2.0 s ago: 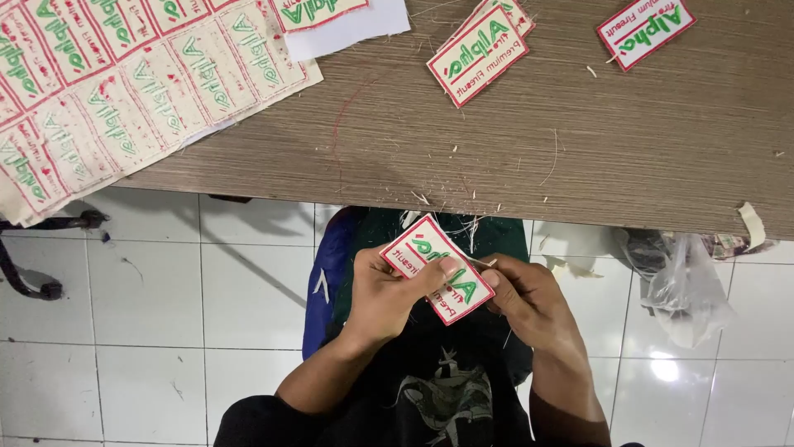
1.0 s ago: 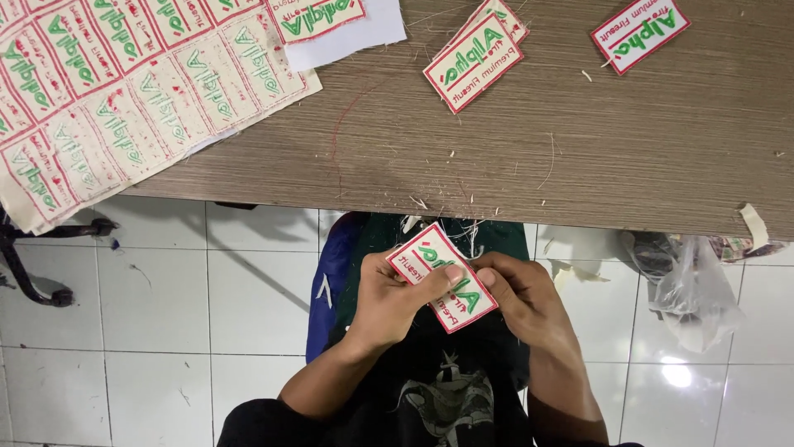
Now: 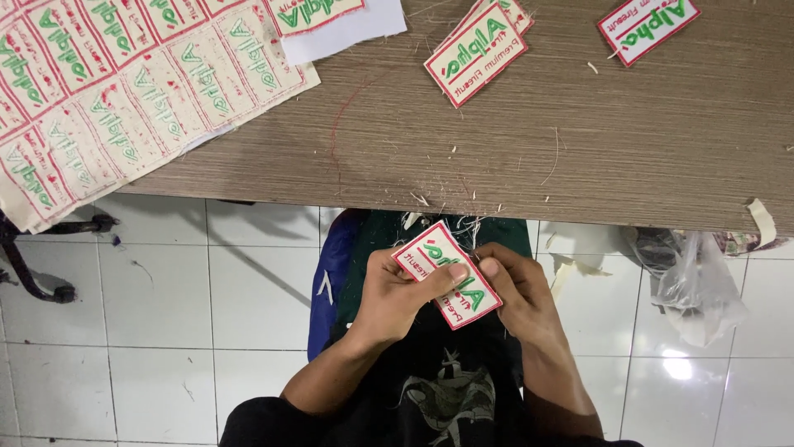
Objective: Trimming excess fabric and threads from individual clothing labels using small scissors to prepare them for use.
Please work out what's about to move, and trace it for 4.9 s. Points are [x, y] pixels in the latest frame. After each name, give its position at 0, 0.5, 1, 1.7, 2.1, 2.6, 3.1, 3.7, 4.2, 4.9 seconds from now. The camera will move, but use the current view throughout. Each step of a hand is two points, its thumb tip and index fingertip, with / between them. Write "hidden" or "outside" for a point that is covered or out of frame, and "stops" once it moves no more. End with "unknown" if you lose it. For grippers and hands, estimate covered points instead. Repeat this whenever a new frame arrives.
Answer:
red-bordered Alpha clothing label: [448, 274] [441, 275] [445, 277] [449, 281] [453, 287] [455, 295] [453, 291] [454, 292] [452, 263] [444, 265]
left hand: [463, 276]/[455, 273] [452, 260]/[450, 262] [455, 265]/[451, 267] [455, 274]/[451, 276] [462, 274]/[457, 282] [466, 280]/[459, 288] [448, 281]/[451, 286] [457, 273]/[464, 267] [457, 268]/[451, 249] [450, 261]/[433, 225]
right hand: [488, 261]/[465, 281] [504, 274]/[473, 285] [484, 263]/[465, 285] [491, 266]/[470, 287] [484, 264]/[465, 289] [482, 266]/[458, 290] [495, 256]/[472, 282] [476, 256]/[461, 288] [472, 282]/[477, 278] [491, 251]/[479, 269]

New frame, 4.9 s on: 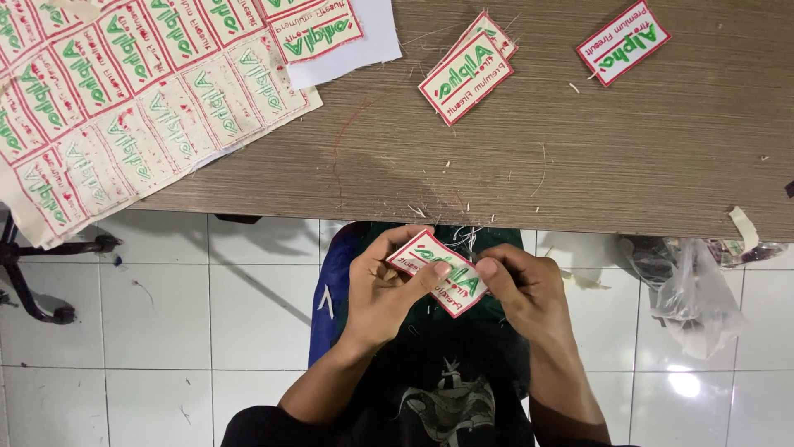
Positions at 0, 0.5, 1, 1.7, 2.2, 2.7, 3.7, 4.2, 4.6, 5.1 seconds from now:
red-bordered Alpha clothing label: [440, 272] [452, 297] [403, 269] [422, 242] [411, 243] [406, 242] [409, 248] [408, 246] [413, 250] [413, 250]
small red-handled thread snips: [478, 260] [507, 258] [473, 253] [500, 246] [493, 253] [466, 257] [465, 258] [463, 265] hidden hidden
left hand: [446, 268]/[430, 234] [460, 299]/[451, 275] [413, 298]/[435, 247] [330, 250]/[420, 236] [441, 254]/[430, 234] [437, 246]/[426, 235] [439, 250]/[428, 239] [438, 252]/[423, 241] [444, 259]/[428, 246] [444, 257]/[428, 245]
right hand: [485, 257]/[474, 276] [486, 270]/[476, 256] [444, 261]/[438, 265] [464, 241]/[463, 243] [471, 250]/[461, 253] [473, 251]/[447, 270] [473, 254]/[455, 282] [475, 254]/[458, 283] [474, 250]/[453, 276] [472, 251]/[458, 282]

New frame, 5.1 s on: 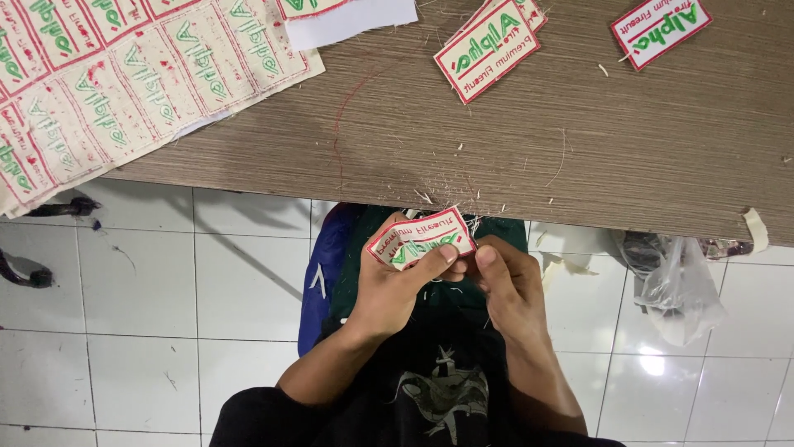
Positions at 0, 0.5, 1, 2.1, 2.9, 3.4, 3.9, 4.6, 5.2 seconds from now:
red-bordered Alpha clothing label: [422, 241] [425, 244] [427, 245] [428, 265] [433, 273] [433, 275] [432, 273] [434, 243] [436, 242]
small red-handled thread snips: hidden hidden [561, 211] hidden hidden hidden [489, 259] [485, 249] [492, 251]
left hand: [455, 251]/[438, 236] [461, 257]/[439, 242] [457, 258]/[439, 244] [443, 247]/[441, 235] [454, 254]/[454, 245] [455, 254]/[455, 245] [454, 252]/[454, 244] [440, 249]/[440, 213] [447, 251]/[443, 213]
right hand: [483, 244]/[465, 275] [482, 238]/[463, 268] [545, 200]/[507, 204] [488, 253]/[467, 266] [475, 254]/[459, 274] [475, 251]/[462, 277] [471, 257]/[463, 260] [470, 253]/[494, 243] [475, 253]/[504, 240]

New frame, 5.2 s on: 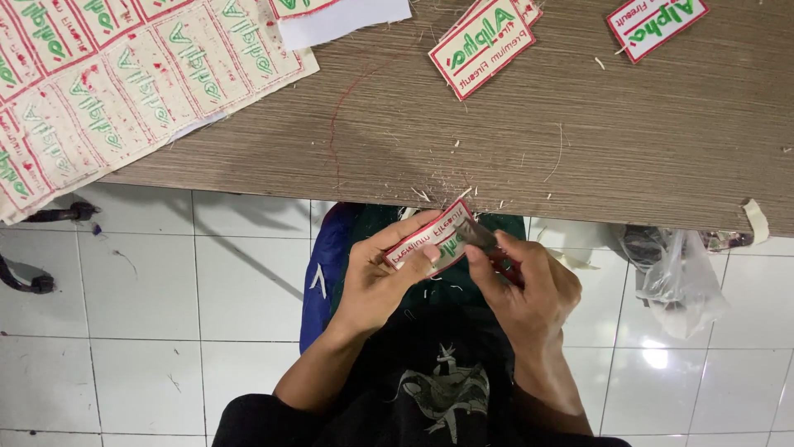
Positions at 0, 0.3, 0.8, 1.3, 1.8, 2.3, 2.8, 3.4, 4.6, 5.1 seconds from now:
red-bordered Alpha clothing label: [432, 240] [436, 243] [453, 237] [443, 231] [445, 232] [447, 239] [464, 257] [504, 239] [446, 276] [452, 270]
small red-handled thread snips: [489, 248] [495, 243] [525, 245] [480, 252] [481, 252] [509, 256] [536, 247] [570, 234] [508, 260] [520, 250]
left hand: [443, 249]/[439, 211] [445, 256]/[441, 219] [452, 258]/[438, 205] [443, 252]/[424, 207] [441, 249]/[428, 208] [440, 253]/[427, 212] [449, 270]/[448, 234] [416, 237]/[420, 232] [437, 256]/[443, 227] [444, 267]/[445, 241]
right hand: [472, 251]/[501, 236] [481, 245]/[504, 233] [501, 229]/[493, 238] [472, 254]/[489, 244] [474, 255]/[491, 246] [485, 256]/[513, 249] [471, 240]/[478, 248] [525, 220]/[529, 236] [473, 270]/[484, 257] [484, 244]/[479, 249]

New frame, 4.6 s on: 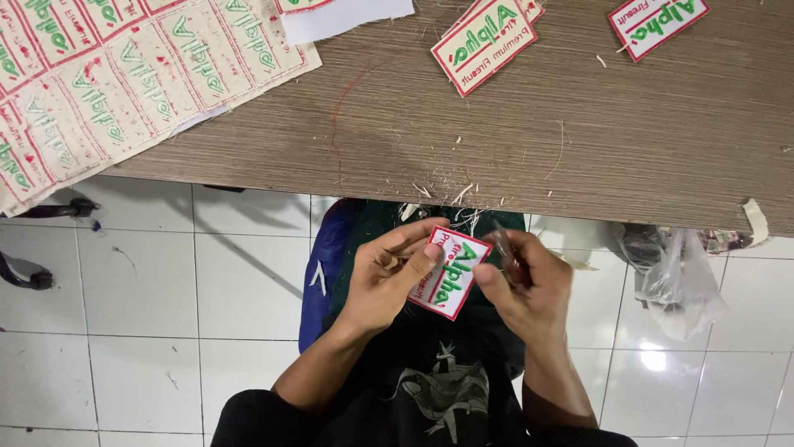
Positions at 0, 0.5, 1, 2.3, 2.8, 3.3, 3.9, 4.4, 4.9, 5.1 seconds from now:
small red-handled thread snips: [510, 257] [522, 246] [480, 264] hidden [507, 254] [493, 252] [493, 260] [495, 259] [497, 262] [487, 263]
left hand: [439, 252]/[445, 223] [446, 263]/[447, 237] [440, 262]/[447, 249] [437, 250]/[440, 241] [436, 255]/[429, 232] [431, 260]/[425, 233] [441, 261]/[439, 233] [442, 262]/[439, 232] [437, 258]/[431, 226] [436, 257]/[429, 227]
right hand: [475, 266]/[486, 254] [486, 241]/[481, 246] [465, 270]/[492, 259] [459, 240]/[464, 226] [487, 251]/[515, 237] [481, 247]/[498, 239] [470, 253]/[498, 243] [470, 253]/[498, 245] [473, 260]/[501, 251] [467, 260]/[492, 253]

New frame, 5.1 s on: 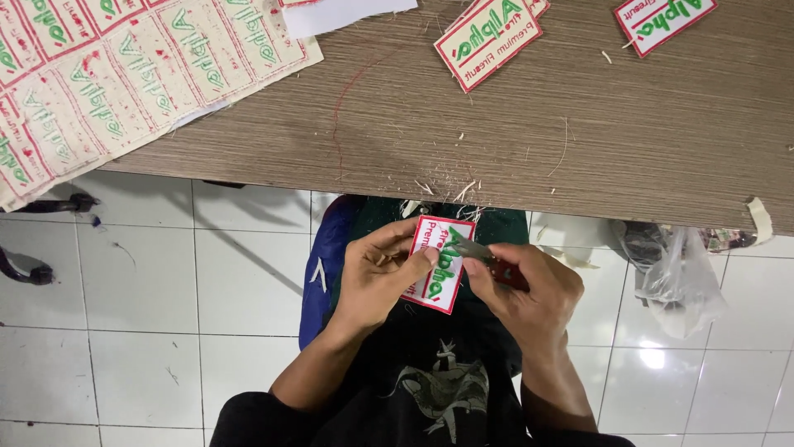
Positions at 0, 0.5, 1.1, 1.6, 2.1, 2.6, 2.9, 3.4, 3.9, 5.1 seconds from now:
small red-handled thread snips: [489, 261] [486, 262] [494, 262] [517, 272] [483, 266] [482, 265] [484, 264] [480, 268] [483, 268] [478, 291]
left hand: [438, 254]/[431, 224] [441, 262]/[435, 227] [432, 255]/[438, 240] [432, 248]/[436, 229] [429, 246]/[430, 221] [432, 251]/[432, 224] [439, 266]/[434, 234] [439, 265]/[431, 217] [443, 261]/[430, 214] [438, 266]/[437, 234]
right hand: [469, 257]/[494, 250] [487, 238]/[477, 232] [479, 245]/[471, 246] [494, 317]/[503, 258] [465, 260]/[488, 252] [463, 263]/[486, 252] [462, 263]/[488, 249] [464, 268]/[481, 255] [469, 267]/[485, 258] [479, 252]/[463, 257]

